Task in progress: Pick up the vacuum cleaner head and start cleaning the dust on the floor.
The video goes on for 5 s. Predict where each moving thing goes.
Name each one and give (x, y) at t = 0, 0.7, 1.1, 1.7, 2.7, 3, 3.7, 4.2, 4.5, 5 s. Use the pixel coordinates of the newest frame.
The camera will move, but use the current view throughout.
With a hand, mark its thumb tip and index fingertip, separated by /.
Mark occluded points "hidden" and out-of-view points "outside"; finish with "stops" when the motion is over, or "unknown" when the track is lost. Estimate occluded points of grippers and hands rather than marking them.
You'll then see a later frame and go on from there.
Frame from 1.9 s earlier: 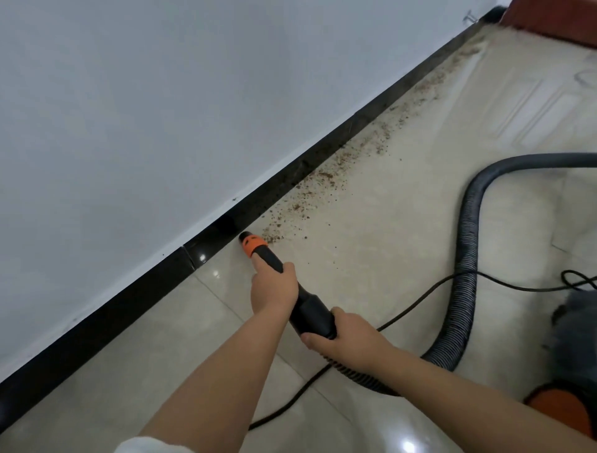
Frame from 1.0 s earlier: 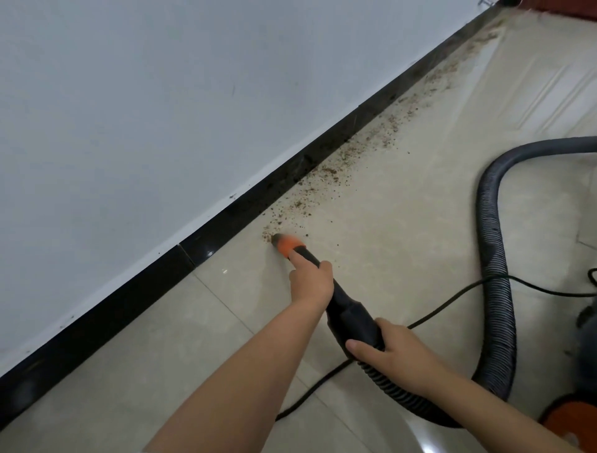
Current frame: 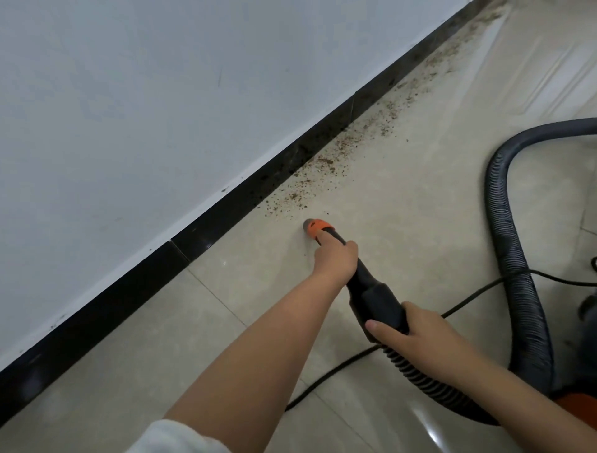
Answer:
black vacuum hose nozzle with orange collar: (358, 275) (290, 268) (322, 297) (396, 335) (340, 325) (283, 315) (361, 268) (311, 259) (287, 258) (287, 240)
left hand: (347, 241)/(315, 229) (285, 234)/(260, 219) (316, 261)/(289, 241) (384, 284)/(348, 262) (322, 279)/(289, 266) (273, 274)/(246, 261) (362, 233)/(329, 220) (308, 233)/(285, 220) (288, 237)/(263, 224) (289, 223)/(268, 211)
right hand: (360, 320)/(387, 329) (288, 309)/(317, 307) (324, 352)/(356, 348) (396, 396)/(427, 407) (349, 378)/(380, 382) (287, 368)/(320, 363) (360, 304)/(379, 314) (310, 299)/(335, 301) (281, 295)/(309, 296) (276, 279)/(305, 280)

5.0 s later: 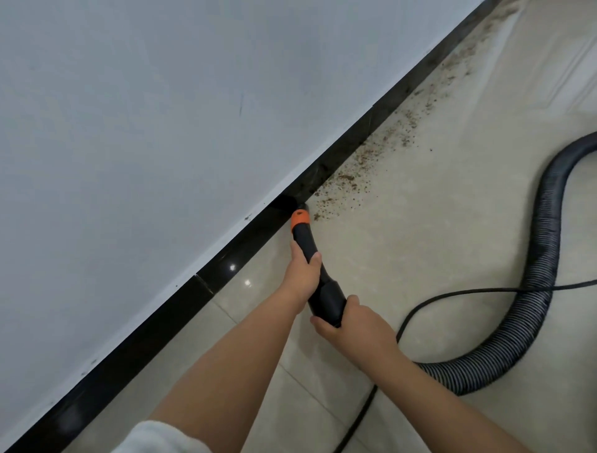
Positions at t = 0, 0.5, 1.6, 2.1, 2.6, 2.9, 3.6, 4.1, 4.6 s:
black vacuum hose nozzle with orange collar: (316, 269) (325, 237) (375, 222) (325, 306) (337, 290) (328, 277) (345, 286) (365, 260) (349, 263)
left hand: (317, 250)/(293, 237) (324, 218)/(306, 208) (377, 205)/(339, 193) (306, 277)/(267, 285) (324, 261)/(290, 269) (318, 245)/(298, 253) (331, 262)/(293, 269) (356, 230)/(331, 229) (337, 235)/(314, 230)
right hand: (308, 313)/(339, 312) (313, 273)/(339, 274) (384, 259)/(399, 255) (363, 348)/(384, 332) (370, 334)/(391, 325) (347, 316)/(369, 308) (377, 324)/(396, 320) (376, 300)/(407, 300) (360, 303)/(383, 298)

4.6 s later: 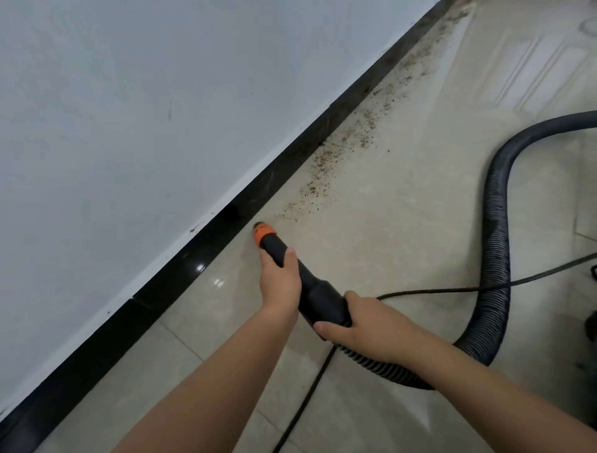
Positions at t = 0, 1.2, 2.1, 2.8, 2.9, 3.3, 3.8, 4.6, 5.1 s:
black vacuum hose nozzle with orange collar: (299, 276) (335, 258) (328, 228) (385, 230) (370, 223) (346, 227) (384, 217) (368, 249) (359, 245)
left hand: (288, 247)/(266, 241) (325, 232)/(294, 226) (322, 205)/(290, 200) (375, 202)/(337, 197) (361, 197)/(324, 193) (338, 203)/(305, 196) (378, 192)/(344, 185) (364, 222)/(328, 210) (374, 221)/(336, 183)
right hand: (308, 322)/(335, 313) (351, 299)/(367, 290) (342, 254)/(354, 262) (400, 256)/(407, 267) (384, 248)/(390, 259) (359, 257)/(371, 263) (397, 242)/(401, 254) (382, 289)/(401, 292) (409, 282)/(405, 276)

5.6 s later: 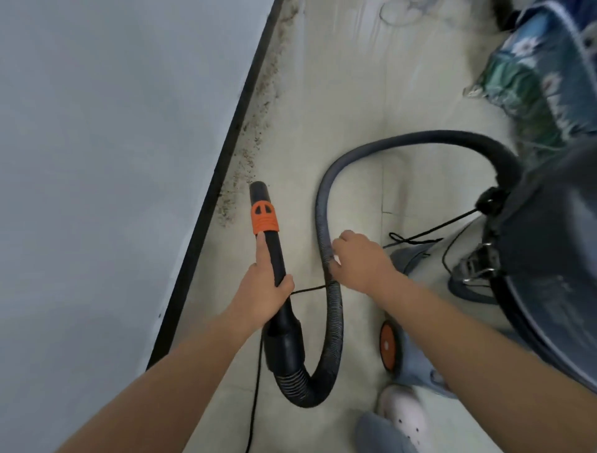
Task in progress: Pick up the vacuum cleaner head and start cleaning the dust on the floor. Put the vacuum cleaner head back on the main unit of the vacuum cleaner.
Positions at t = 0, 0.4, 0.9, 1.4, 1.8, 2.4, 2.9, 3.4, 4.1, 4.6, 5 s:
black vacuum hose nozzle with orange collar: (276, 280) (471, 220) outside outside outside outside outside outside outside outside outside
gray vacuum cleaner main unit with orange knobs: (527, 271) (527, 271) (527, 271) (527, 271) (527, 271) (532, 283) (587, 296) (594, 310) (580, 290) (581, 259) (462, 214)
left hand: (291, 271)/(261, 224) (517, 211)/(468, 101) outside outside outside outside outside outside outside outside outside
right hand: (331, 253)/(336, 251) outside outside outside outside outside outside outside outside outside outside

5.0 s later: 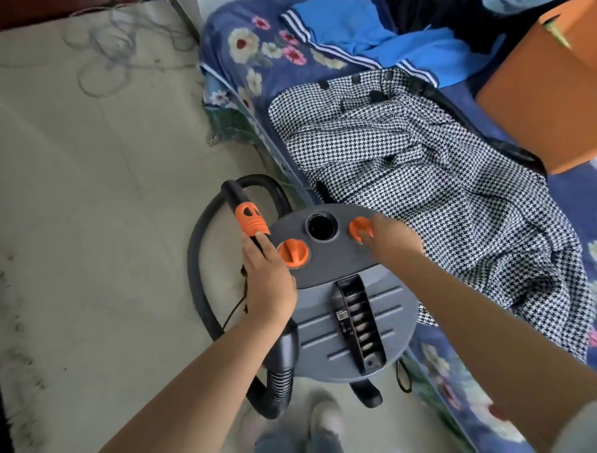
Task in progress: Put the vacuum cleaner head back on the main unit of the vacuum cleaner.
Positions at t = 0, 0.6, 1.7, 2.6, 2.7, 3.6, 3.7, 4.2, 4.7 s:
black vacuum hose nozzle with orange collar: (271, 278) (286, 277) (4, 369) outside outside outside outside outside (62, 429)
left hand: (282, 267)/(250, 229) (300, 269)/(268, 228) outside outside outside outside outside (27, 452)/outside (49, 427)/(56, 441)
right hand: (366, 225)/(378, 222) (358, 220)/(365, 231) (162, 403)/(134, 361) outside outside outside outside outside/(56, 440) (89, 425)/(84, 411)

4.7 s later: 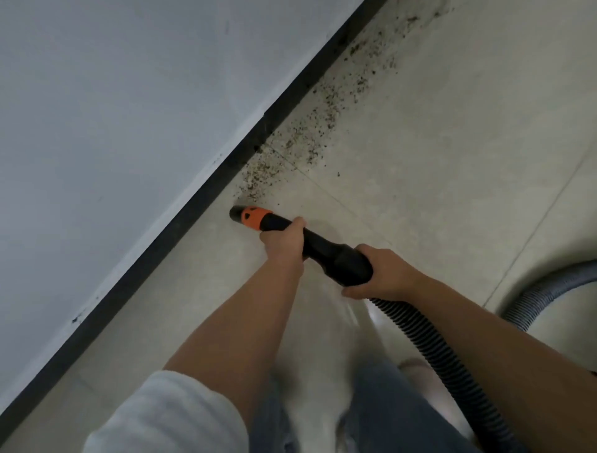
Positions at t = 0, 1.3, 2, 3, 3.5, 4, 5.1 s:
black vacuum hose nozzle with orange collar: (306, 243) (292, 222) (296, 211) (274, 238) (210, 300) (171, 348) (188, 342)
left hand: (302, 221)/(275, 230) (277, 192)/(274, 201) (291, 186)/(283, 193) (273, 218)/(262, 224) (195, 279)/(191, 291) (144, 333)/(148, 339) (156, 336)/(171, 340)
right hand: (339, 294)/(347, 267) (311, 267)/(310, 240) (314, 257)/(317, 234) (308, 279)/(298, 254) (250, 324)/(236, 303) (211, 363)/(193, 347) (225, 354)/(205, 347)

